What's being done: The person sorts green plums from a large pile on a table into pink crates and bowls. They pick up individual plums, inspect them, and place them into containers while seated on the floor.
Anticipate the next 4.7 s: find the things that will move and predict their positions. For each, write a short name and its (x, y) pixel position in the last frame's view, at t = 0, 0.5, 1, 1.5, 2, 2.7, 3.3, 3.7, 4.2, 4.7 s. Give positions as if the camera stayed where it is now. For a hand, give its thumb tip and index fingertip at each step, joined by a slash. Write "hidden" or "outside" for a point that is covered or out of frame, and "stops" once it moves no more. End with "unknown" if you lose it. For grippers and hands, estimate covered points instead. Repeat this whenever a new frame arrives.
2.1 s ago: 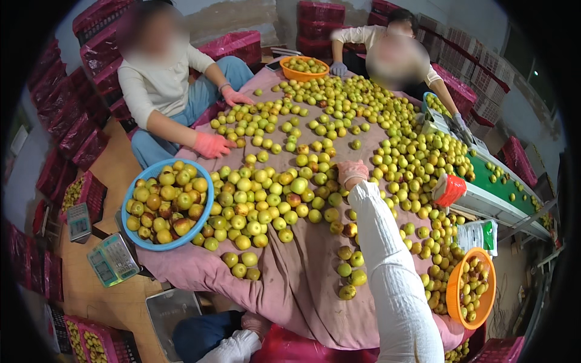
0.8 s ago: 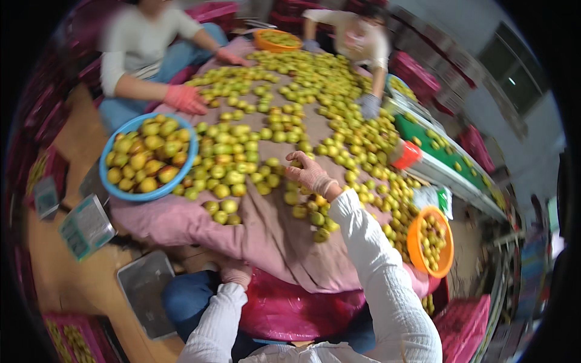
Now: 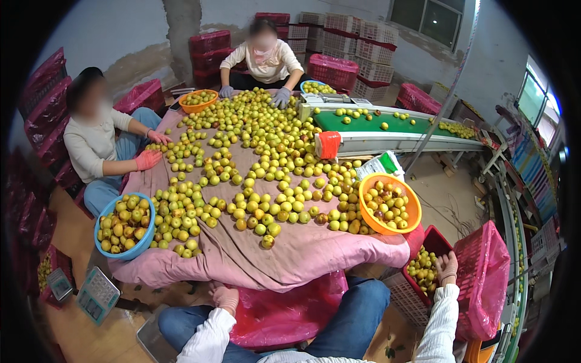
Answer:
heap of green plums: (277, 154) (277, 154) (278, 157) (279, 175) (258, 207) (277, 198) (264, 226) (250, 220) stops
round green plum: hidden hidden hidden hidden hidden hidden hidden hidden (269, 215) (274, 249)
left hand: (233, 285)/(218, 277) (243, 183)/(237, 171) (252, 138)/(250, 135) (268, 146)/(270, 149) (250, 155)/(249, 153) (282, 158)/(284, 163) (241, 200)/(242, 196) (243, 266)/(239, 258) (257, 271)/(256, 267) (263, 252)/(273, 245)
right hand: (452, 249)/(448, 248) (309, 152)/(313, 141) (303, 126)/(310, 129) (279, 147)/(282, 148) (290, 134)/(295, 131) (289, 160)/(286, 162) (280, 203)/(280, 197) (285, 209)/(283, 204) (271, 220)/(270, 209) (266, 264)/(269, 241)

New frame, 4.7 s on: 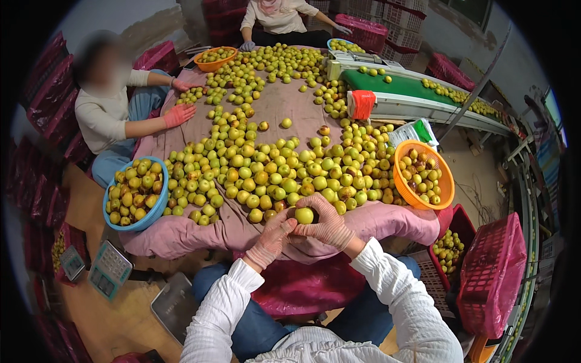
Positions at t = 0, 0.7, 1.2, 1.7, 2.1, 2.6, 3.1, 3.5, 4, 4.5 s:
round green plum: (304, 215) (259, 204) hidden hidden hidden hidden hidden hidden hidden hidden
yellow-green plum: hidden hidden (270, 148) (284, 165) (336, 196) (346, 196) (344, 194) (447, 248) hidden hidden
left hand: (293, 219)/(303, 210) (260, 204)/(260, 205) (248, 208)/(245, 201) (245, 211)/(244, 204) (241, 213)/(239, 207) (247, 236)/(245, 227) (252, 254)/(251, 244) (265, 267)/(265, 254) (227, 312)/(223, 301) (221, 309)/(217, 301)
right hand: (294, 232)/(299, 206) (295, 216)/(297, 198) (274, 157)/(272, 155) (279, 175)/(277, 158) (327, 203)/(330, 190) (342, 206)/(344, 189) (342, 203)/(343, 188) (442, 250)/(451, 234) (308, 206)/(306, 200) (448, 244)/(456, 235)

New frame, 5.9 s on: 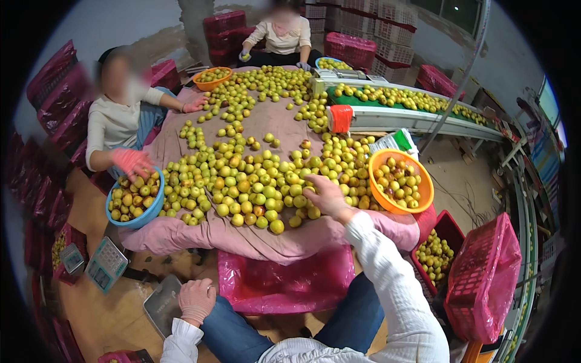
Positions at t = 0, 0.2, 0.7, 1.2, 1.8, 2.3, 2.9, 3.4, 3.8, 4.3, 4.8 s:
left hand: (211, 289)/(208, 286) (217, 278)/(214, 266) (248, 232)/(243, 229) (244, 239)/(239, 237) (246, 236)/(242, 234) stops
right hand: (309, 192)/(310, 178) (286, 187)/(284, 181) (322, 148)/(321, 149) (305, 154)/(303, 148) (260, 169)/(254, 164) (253, 150)/(249, 144) (255, 157)/(248, 148) (251, 160)/(238, 151) (249, 163)/(241, 154) (248, 168)/(236, 159) (249, 168)/(241, 157)

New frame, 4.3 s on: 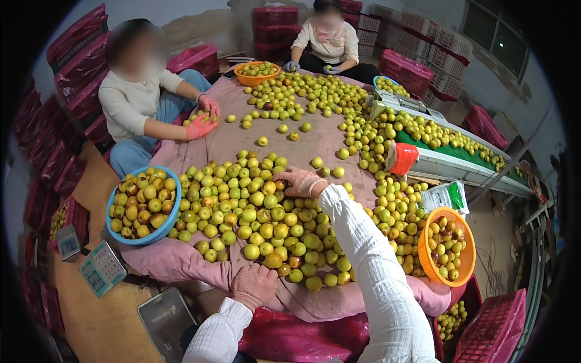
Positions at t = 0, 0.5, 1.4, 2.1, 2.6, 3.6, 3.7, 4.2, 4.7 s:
red-blotched yellow plum: (281, 184) (289, 185) (459, 327) hidden hidden hidden hidden hidden hidden
yellow-green plum: hidden hidden hidden hidden hidden (430, 215) (447, 256) hidden hidden
left hand: (273, 280)/(269, 279) (276, 278)/(271, 278) (272, 274)/(266, 269) (270, 278)/(264, 276) (264, 285)/(260, 284) (272, 277)/(267, 275) (271, 275)/(265, 272) (292, 350)/(292, 337) (278, 362)/(278, 354)
right hand: (289, 194)/(276, 180) (290, 195)/(282, 178) (464, 319)/(461, 315) (374, 191)/(382, 192) (403, 190)/(406, 186) (427, 220)/(428, 208) (447, 261)/(449, 250) (400, 335)/(403, 322) (344, 357)/(341, 346)

